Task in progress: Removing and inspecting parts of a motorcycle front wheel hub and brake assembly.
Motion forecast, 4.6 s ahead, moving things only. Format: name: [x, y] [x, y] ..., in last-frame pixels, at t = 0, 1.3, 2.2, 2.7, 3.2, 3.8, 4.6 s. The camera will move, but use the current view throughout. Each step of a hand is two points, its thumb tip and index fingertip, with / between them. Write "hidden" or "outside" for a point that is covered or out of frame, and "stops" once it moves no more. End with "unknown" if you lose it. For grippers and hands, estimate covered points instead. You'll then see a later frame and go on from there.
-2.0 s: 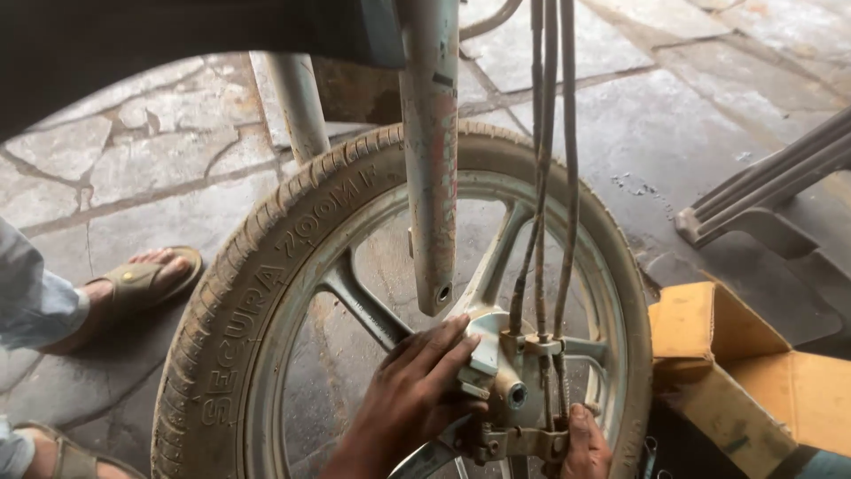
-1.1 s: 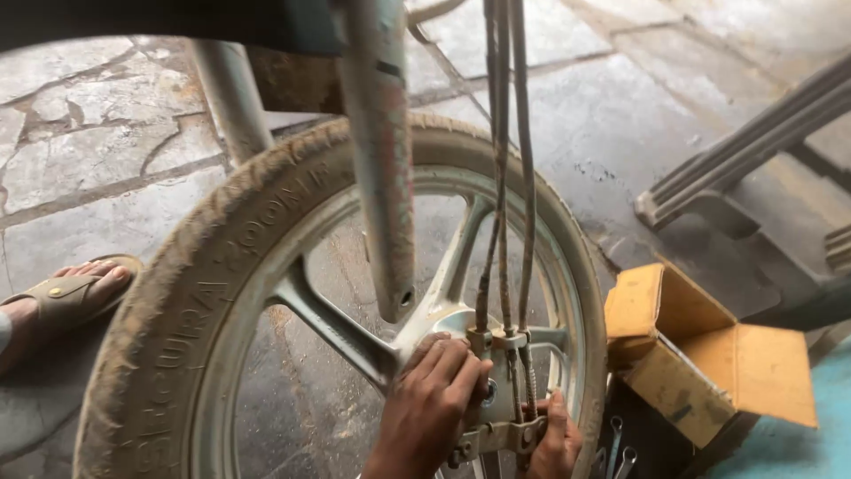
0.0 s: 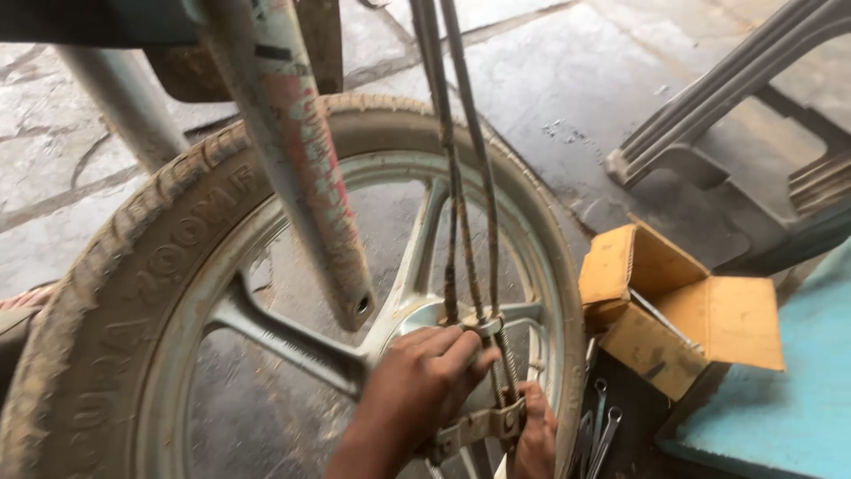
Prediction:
motorcycle front wheel with tyre: [346, 346] [347, 332] [341, 331] [354, 310] [330, 305] [340, 299] [347, 297]
metal drum brake plate with lever: [452, 373] [455, 367] [451, 366] [448, 356] [435, 315] [438, 305] [447, 291]
left hand: [491, 351]/[468, 354] [468, 331]/[448, 311] [470, 337]/[463, 314] [452, 356]/[441, 341] [423, 370]/[398, 334] [421, 345]/[400, 283] [411, 331]/[391, 269]
right hand: [536, 385]/[514, 389] [484, 374]/[501, 367] [491, 385]/[500, 363] [478, 401]/[507, 363] [497, 309]/[490, 316] [504, 308]/[497, 329] [518, 295]/[503, 312]

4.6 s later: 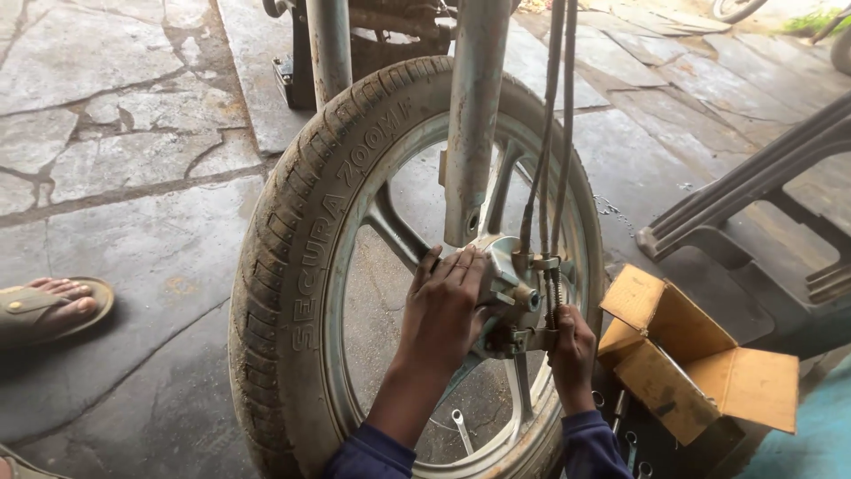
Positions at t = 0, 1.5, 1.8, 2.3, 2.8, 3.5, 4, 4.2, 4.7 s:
motorcycle front wheel with tyre: [425, 286] [419, 285] [425, 285] [424, 276] [428, 265] [439, 264] [436, 272] [440, 277] [426, 279]
metal drum brake plate with lever: [512, 293] [514, 296] [517, 299] [515, 294] [519, 295] [520, 293] [545, 298] stops
steel pliers: hidden hidden hidden hidden hidden outside outside [617, 459] [618, 354]
left hand: [485, 313]/[479, 257] [544, 355]/[542, 319] [546, 371]/[547, 305] [537, 343]/[554, 320] [545, 354]/[543, 324] [535, 346]/[526, 310] [540, 352]/[545, 340] [542, 354]/[541, 344] [523, 379]/[529, 358]
right hand: [569, 311]/[551, 327] [560, 371]/[544, 366] [566, 370]/[545, 373] [560, 370]/[549, 376] [567, 365]/[559, 359] outside outside outside/[588, 478] [669, 430]/[631, 365]

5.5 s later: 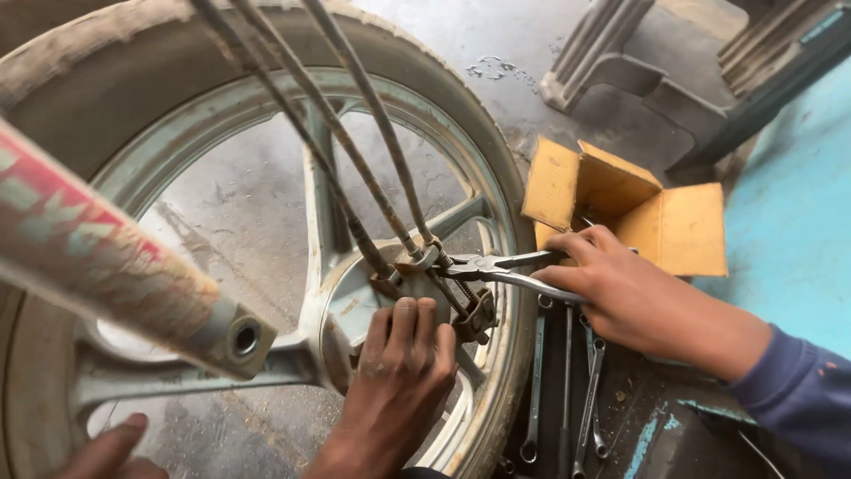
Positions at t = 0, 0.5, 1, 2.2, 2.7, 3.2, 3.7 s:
motorcycle front wheel with tyre: [286, 313] [249, 321] [240, 346] stops
metal drum brake plate with lever: [383, 313] [378, 342] [363, 340] stops
steel pliers: [512, 270] [486, 284] [462, 291] [457, 297] [516, 302] [504, 322] [480, 300]
T-handle socket wrench: [568, 379] [568, 379] [568, 379] [568, 379] [568, 379] [586, 370] [602, 362]
left hand: [422, 351]/[423, 354] [452, 383]/[450, 345] [537, 303]/[521, 264] [523, 293]/[517, 297] [523, 289]/[517, 295] [516, 305]/[505, 321] [614, 421]/[621, 398]
right hand: [595, 300]/[528, 273] [545, 270]/[518, 250] [544, 295]/[537, 273] [529, 318]/[533, 304] unknown

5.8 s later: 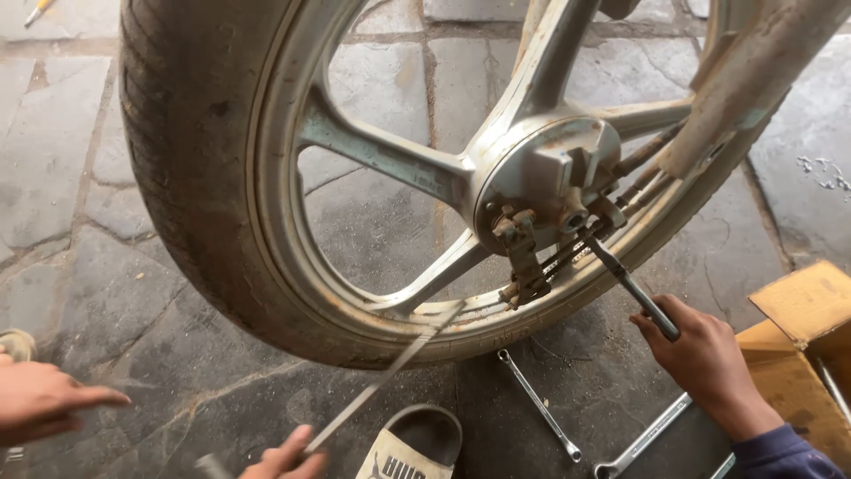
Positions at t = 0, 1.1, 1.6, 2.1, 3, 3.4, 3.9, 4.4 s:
steel pliers: [632, 286] [633, 288] [630, 287] [618, 288] [613, 272] [611, 273] [616, 274] [617, 280]
T-handle socket wrench: [359, 399] [394, 469] stops
left hand: [80, 433]/[129, 407] [397, 426]/[425, 404] [719, 338]/[647, 313] [700, 430]/[627, 390] [669, 301]/[653, 292] [673, 296]/[648, 288] [674, 301]/[658, 291] [699, 305]/[658, 290]
right hand: [631, 322]/[647, 313] [640, 325]/[660, 319] [652, 338]/[656, 318] [627, 327]/[641, 323] [630, 317]/[632, 319] [630, 331]/[632, 311] [635, 331]/[640, 318] [630, 326]/[631, 313]

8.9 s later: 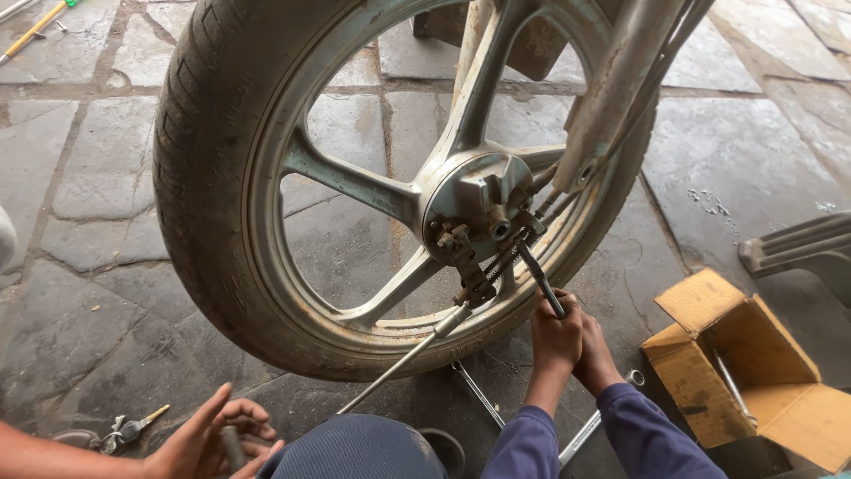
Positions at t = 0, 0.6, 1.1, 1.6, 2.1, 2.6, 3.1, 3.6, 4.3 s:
steel pliers: [541, 281] [542, 279] [542, 279] [542, 278] [542, 279] [543, 280] [626, 299] [543, 283] [549, 279]
left hand: [571, 297]/[567, 298] [570, 296]/[568, 298] [570, 296]/[566, 297] [569, 296]/[564, 297] [568, 297]/[564, 297] [570, 298]/[564, 297] [552, 300]/[554, 299] [568, 299]/[566, 300] [574, 298]/[571, 299]
right hand: [553, 330]/[555, 318] [555, 325]/[554, 320] [561, 315]/[551, 318] [557, 320]/[552, 320] [555, 322]/[551, 322] [556, 327]/[557, 323] [572, 318]/[560, 313] [555, 333]/[557, 315] [557, 330]/[559, 316]

